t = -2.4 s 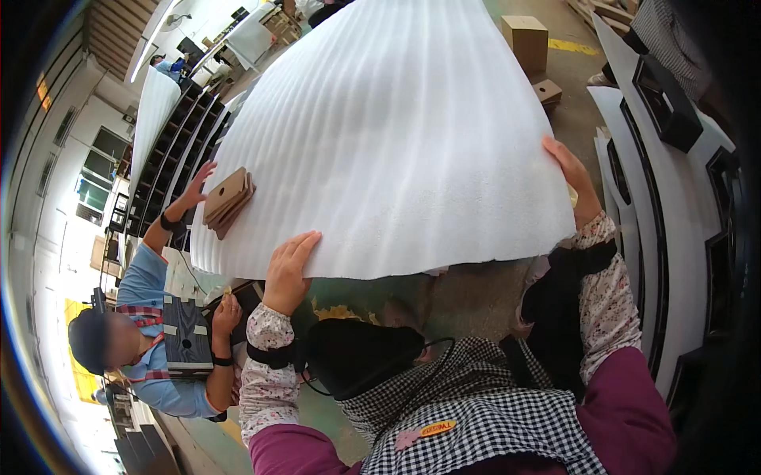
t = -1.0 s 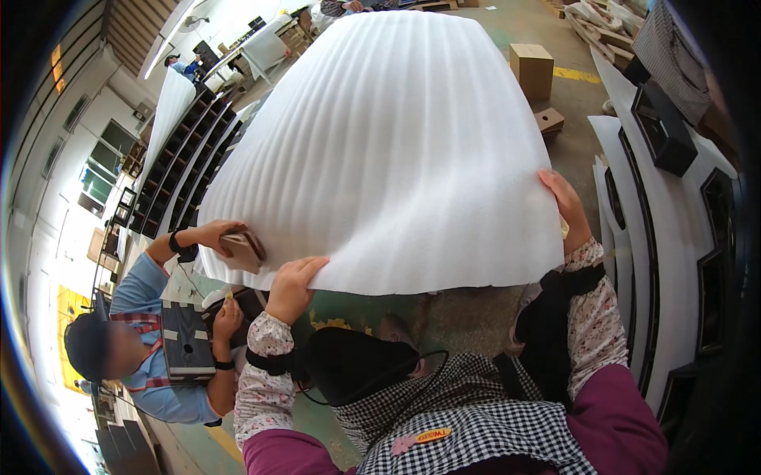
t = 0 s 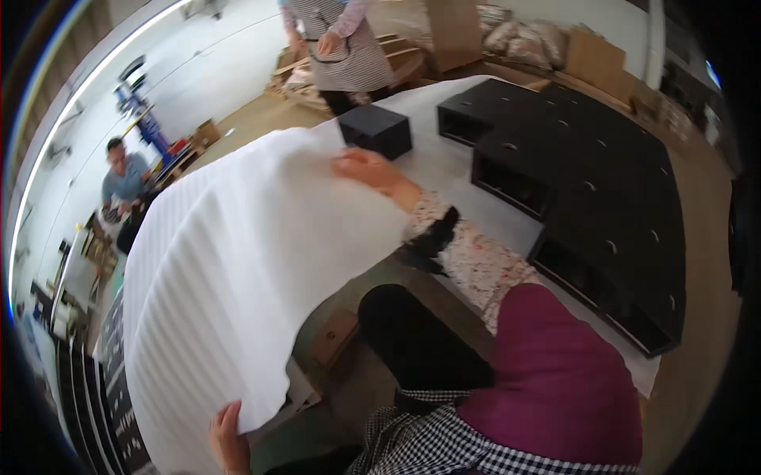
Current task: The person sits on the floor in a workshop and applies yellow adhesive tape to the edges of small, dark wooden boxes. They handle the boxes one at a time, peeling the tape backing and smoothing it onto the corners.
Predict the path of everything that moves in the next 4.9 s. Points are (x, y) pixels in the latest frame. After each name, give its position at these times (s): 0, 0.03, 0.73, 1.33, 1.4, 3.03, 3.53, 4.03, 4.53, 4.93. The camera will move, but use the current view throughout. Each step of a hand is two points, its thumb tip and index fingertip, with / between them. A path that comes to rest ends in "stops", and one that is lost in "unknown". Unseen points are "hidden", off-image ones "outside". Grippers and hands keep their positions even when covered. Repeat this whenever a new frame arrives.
large white foam sheet: (238, 267) (237, 269) (261, 241) (289, 245) (291, 246) (302, 254) (313, 266) (316, 280) (317, 262) (317, 262)
crumpled wad of yellow tape: hidden hidden hidden hidden hidden (416, 237) (396, 260) (374, 283) (352, 306) (324, 291)
left hand: (232, 427)/(234, 405) (229, 428)/(231, 406) (270, 318)/(258, 286) (306, 318)/(257, 291) (298, 316)/(258, 290) (332, 375)/(341, 374) (373, 408)/(381, 405) (391, 418)/(396, 412) (321, 391)/(323, 379) (283, 388)/(282, 376)
right hand: (336, 165)/(325, 167) (337, 167)/(326, 170) (314, 282)/(308, 260) (295, 299)/(285, 282) (296, 297)/(286, 281) (375, 237)/(377, 236) (339, 294)/(324, 272) (357, 339)/(336, 334) (335, 302)/(330, 299) (304, 268)/(298, 265)

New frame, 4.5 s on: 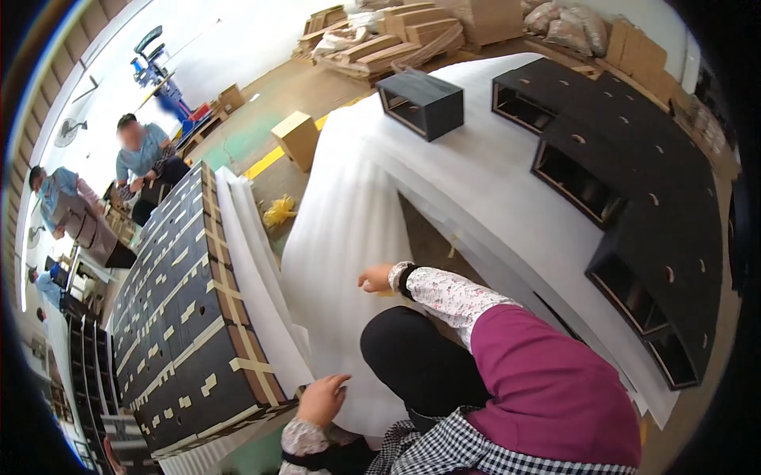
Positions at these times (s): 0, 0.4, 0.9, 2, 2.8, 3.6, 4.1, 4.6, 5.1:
crumpled wad of yellow tape: (386, 293) (360, 282) hidden (297, 397) hidden hidden hidden hidden hidden
left hand: (347, 392)/(350, 378) (307, 390)/(306, 376) (296, 364)/(286, 345) (280, 393)/(288, 390) outside (224, 446)/(210, 431) (279, 393)/(236, 373) stops
right hand: (368, 288)/(362, 283) (339, 256)/(332, 251) (286, 375)/(277, 372) (309, 385)/(305, 384) (320, 382)/(318, 383) (264, 354)/(257, 344) (254, 339)/(255, 337) (244, 362)/(242, 354) (248, 363)/(244, 354)

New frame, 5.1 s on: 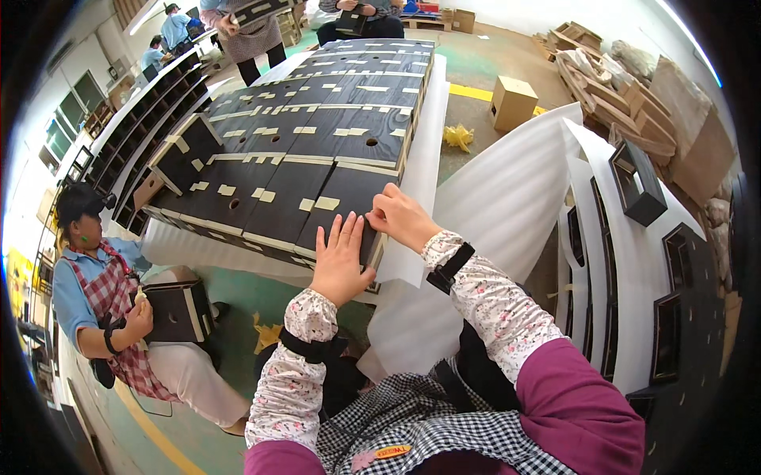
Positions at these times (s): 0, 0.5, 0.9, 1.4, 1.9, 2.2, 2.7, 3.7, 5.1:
strip of yellow masking tape: hidden hidden (386, 224) (425, 302) hidden hidden hidden hidden hidden
right hand: (372, 218)/(377, 208) (374, 212)/(378, 211) (397, 229)/(401, 225) (407, 290)/(419, 287) (388, 235)/(393, 235) (386, 232)/(388, 236) (388, 238)/(388, 239) (389, 234)/(384, 227) (381, 251)/(371, 259)

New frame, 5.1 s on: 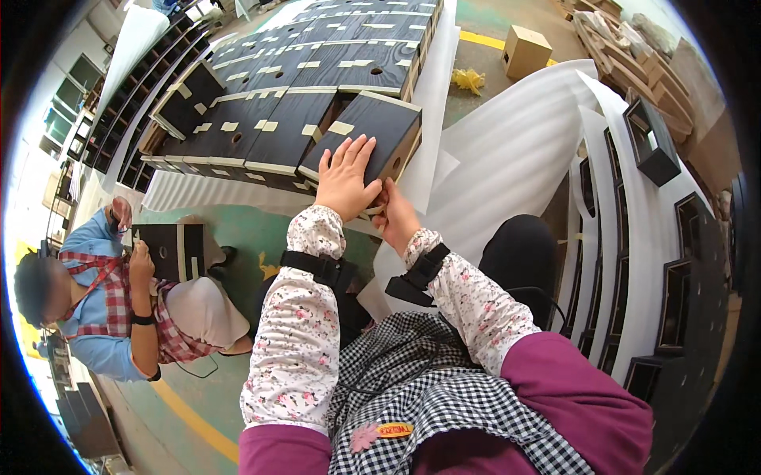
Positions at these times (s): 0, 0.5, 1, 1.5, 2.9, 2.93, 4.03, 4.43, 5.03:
small black wooden box with taped edges: (366, 142) (370, 148) (368, 146) (371, 147) (370, 151) (368, 152) (375, 153) stops
brown panel with round hole: (400, 160) (399, 163) (407, 151) (407, 154) (398, 169) (395, 170) (400, 174) (401, 176) (408, 209)
long strip of yellow masking tape: hidden (380, 206) hidden hidden (412, 211) (413, 213) (426, 205) hidden hidden
left hand: (376, 183)/(369, 141) (370, 180)/(372, 145) (341, 208)/(338, 202) (349, 212)/(344, 210) (406, 243)/(404, 240) (409, 242)/(407, 239) unknown
right hand: (388, 180)/(378, 188) (400, 209)/(393, 207) (376, 191)/(377, 170) (364, 202)/(369, 173) (408, 163)/(419, 152) (418, 157)/(430, 151) (484, 177)/(477, 183) (418, 194)/(411, 176) (401, 219)/(402, 222)

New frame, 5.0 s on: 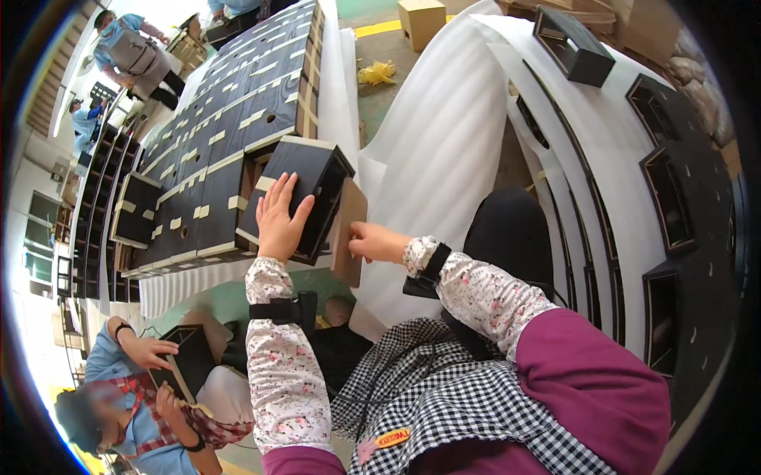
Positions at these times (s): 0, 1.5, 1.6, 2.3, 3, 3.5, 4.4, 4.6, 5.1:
large white foam sheet: (434, 154) (434, 154) (434, 154) (431, 142) (433, 103) (437, 110) (432, 83) (450, 87) (412, 84)
small black wooden box with taped edges: (297, 196) (262, 191) stops
brown panel with round hole: (348, 233) (298, 180) (303, 179) (304, 180) (305, 180) (306, 182) (300, 179) (307, 179) (292, 187)
long strip of yellow masking tape: hidden (477, 191) (484, 186) hidden hidden (543, 103) (413, 145) (491, 123) (459, 151)
left hand: (310, 201)/(293, 177) (280, 211)/(284, 203) (283, 210)/(287, 201) (282, 217)/(285, 209) (278, 219)/(281, 209) (286, 217)/(290, 208) (284, 212)/(287, 204) (285, 217)/(287, 207) (289, 212)/(293, 203)
right hand: (349, 244)/(352, 244) (493, 134)/(464, 128) (504, 130)/(480, 126) (468, 187)/(475, 210) (459, 55)/(467, 53) (506, 131)/(508, 133) (395, 206)/(379, 195) (468, 180)/(467, 176) (502, 180)/(496, 175)

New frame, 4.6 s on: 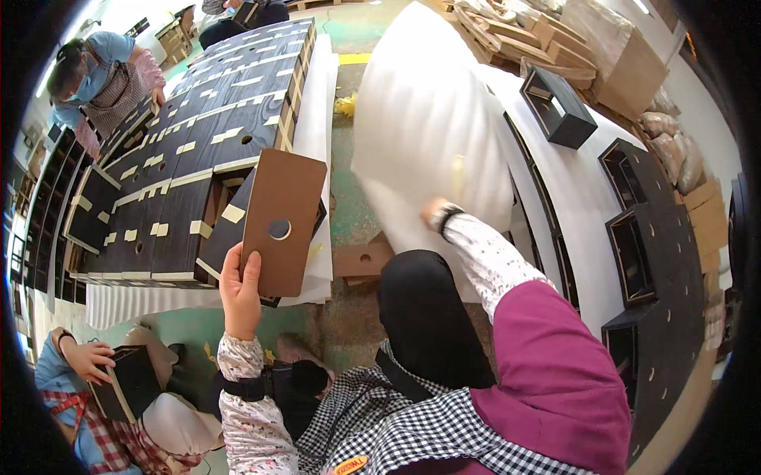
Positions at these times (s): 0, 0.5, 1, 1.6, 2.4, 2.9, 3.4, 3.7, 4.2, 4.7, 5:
large white foam sheet: (428, 137) (406, 139) stops
small black wooden box with taped edges: (228, 232) (228, 232) (228, 232) (228, 232) (252, 234) (266, 249) (267, 255) (250, 257) (257, 264) (254, 270) (255, 271)
brown panel with round hole: (281, 226) (267, 236) (276, 252) (359, 275) (319, 293) stops
long strip of yellow masking tape: (458, 172) (427, 202) (354, 270) (384, 319) (336, 178) (363, 190) (393, 204) (318, 293) (306, 233) (339, 216) (332, 210)
left hand: (249, 259)/(252, 246) (255, 255)/(259, 244) (256, 260)/(266, 247) (265, 258)/(269, 248) (269, 273)/(273, 240) (256, 292)/(271, 266) (229, 258)/(241, 232) (219, 248)/(230, 227) (253, 271)/(244, 249) stops
right hand: (428, 227)/(427, 223) (466, 233)/(460, 227) (346, 211)/(341, 216) (379, 269)/(380, 279) (335, 181)/(328, 175) (284, 193)/(290, 189) (318, 251)/(332, 236) (293, 272)/(308, 271) (285, 257)/(298, 252) (269, 256)/(278, 245) (273, 262)/(280, 246)

